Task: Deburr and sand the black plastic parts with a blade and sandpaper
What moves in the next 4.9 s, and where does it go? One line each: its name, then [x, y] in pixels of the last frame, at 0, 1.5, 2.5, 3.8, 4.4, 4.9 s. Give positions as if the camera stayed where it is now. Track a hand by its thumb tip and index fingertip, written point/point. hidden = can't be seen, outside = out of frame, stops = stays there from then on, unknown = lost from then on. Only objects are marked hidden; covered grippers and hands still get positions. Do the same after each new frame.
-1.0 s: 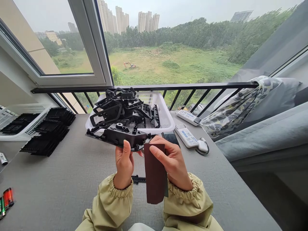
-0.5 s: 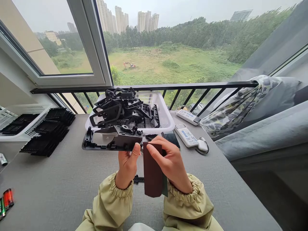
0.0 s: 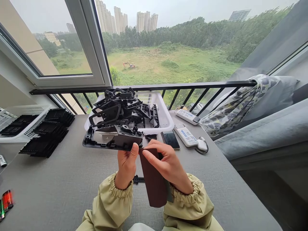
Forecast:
black plastic trim part: [116, 139] [135, 128] [129, 135] [125, 153] stops
folded maroon and green sandpaper sheet: [154, 178] [151, 169] [154, 186] [139, 182] [141, 188] [143, 188]
left hand: [135, 144]/[137, 146] [142, 140]/[118, 127] [135, 148]/[128, 147] [131, 159]/[125, 158] [132, 161]/[124, 160] [135, 164]/[128, 163]
right hand: [145, 149]/[144, 156] [156, 139]/[153, 147] [148, 151]/[148, 159] [143, 167]/[140, 164] [139, 169]/[139, 171] [140, 167]/[141, 173]

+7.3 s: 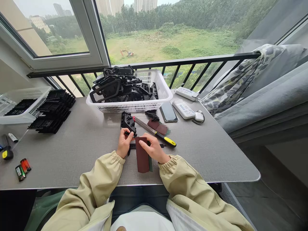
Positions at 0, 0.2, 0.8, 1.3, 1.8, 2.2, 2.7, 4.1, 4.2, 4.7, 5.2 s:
black plastic trim part: [128, 123] [129, 123] [128, 123] [139, 126] [138, 122] [138, 124] [140, 126] stops
folded maroon and green sandpaper sheet: [143, 155] [142, 154] [146, 151] [146, 153] [143, 152] [142, 154] [141, 154] [140, 154] [140, 154] [142, 154] [150, 148]
right hand: [139, 141]/[140, 144] [139, 140]/[140, 144] [144, 135]/[145, 140] [145, 137]/[146, 141] [142, 136]/[144, 141] [140, 137]/[142, 143] [139, 138]/[141, 144] [138, 140]/[136, 142] [138, 140]/[136, 142] [139, 139]/[139, 143] [151, 132]/[151, 136]

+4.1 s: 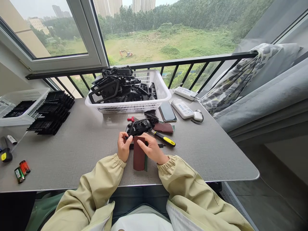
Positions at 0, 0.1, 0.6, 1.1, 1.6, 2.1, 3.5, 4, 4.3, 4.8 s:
folded maroon and green sandpaper sheet: [140, 154] [140, 154] [141, 154] [150, 148] [148, 152] [147, 154] [146, 150] [147, 152] [146, 152] [150, 148]
left hand: [131, 135]/[127, 137] [131, 136]/[127, 138] [133, 136]/[127, 138] [128, 132]/[122, 133] [133, 134]/[127, 128] [128, 131]/[128, 127] [129, 130]/[126, 127] [133, 136]/[129, 124] [133, 137]/[129, 124] [129, 134]/[128, 129]
right hand: [138, 140]/[136, 142] [138, 140]/[136, 143] [138, 139]/[139, 143] [150, 132]/[150, 136] [149, 135]/[150, 140] [146, 137]/[147, 141] [148, 133]/[150, 140] [149, 133]/[151, 140] [149, 134]/[150, 140] [153, 131]/[154, 138]

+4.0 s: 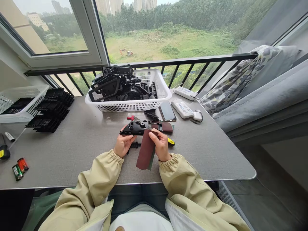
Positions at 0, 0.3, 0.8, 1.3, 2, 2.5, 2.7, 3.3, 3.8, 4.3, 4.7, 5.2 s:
black plastic trim part: [138, 128] [137, 128] [134, 127] [126, 131] [126, 134] [127, 134] [126, 133] [125, 131] [125, 133] [121, 133] stops
folded maroon and green sandpaper sheet: [146, 150] [146, 150] [150, 147] [145, 153] [142, 155] [144, 156] [145, 155] [148, 151] [149, 156] [144, 155] stops
left hand: [133, 135]/[129, 123] [132, 135]/[129, 122] [129, 132]/[128, 128] [136, 136]/[137, 129] [138, 137]/[137, 133] [138, 138]/[136, 131] [136, 136]/[136, 130] [133, 134]/[134, 133] [138, 137]/[139, 132] [135, 135]/[137, 129] [136, 136]/[140, 133] [136, 135]/[139, 132]
right hand: [149, 132]/[150, 139] [149, 133]/[150, 139] [154, 130]/[154, 137] [144, 136]/[142, 138] [140, 138]/[141, 142] [141, 137]/[141, 141] [142, 137]/[141, 142] [148, 132]/[147, 135] [145, 135]/[145, 139] [140, 136]/[139, 139] stops

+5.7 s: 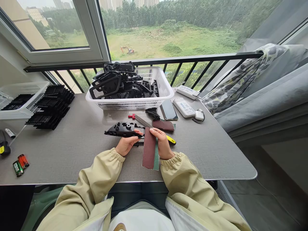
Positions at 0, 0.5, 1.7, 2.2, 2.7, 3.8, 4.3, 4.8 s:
black plastic trim part: [123, 130] [125, 130] [121, 133] [121, 136] [119, 134] [130, 125] [131, 123] [125, 122]
folded maroon and green sandpaper sheet: [150, 149] [149, 151] [146, 152] [145, 155] [146, 152] [147, 155] [145, 156] [143, 156]
left hand: [139, 137]/[139, 131] [139, 136]/[139, 135] [136, 134]/[141, 131] [137, 135]/[142, 131] [135, 134]/[140, 130] [140, 138]/[137, 132] [137, 131]/[136, 132] [136, 131]/[134, 131]
right hand: [149, 128]/[150, 134] [148, 130]/[148, 134] [142, 133]/[141, 138] [141, 135]/[142, 140] [143, 133]/[143, 138] [146, 134]/[145, 139] [143, 136]/[142, 140] [137, 139]/[139, 144]

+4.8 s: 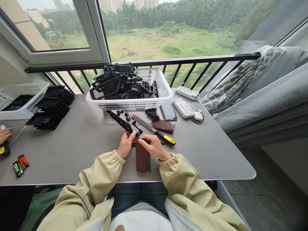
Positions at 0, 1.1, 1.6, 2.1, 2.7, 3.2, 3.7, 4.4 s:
right hand: [137, 139]/[139, 144] [141, 135]/[141, 140] [141, 134]/[140, 137] [140, 136]/[139, 140] [141, 135]/[139, 140] [140, 138]/[145, 145] [139, 142]/[143, 148] [140, 140]/[142, 146]

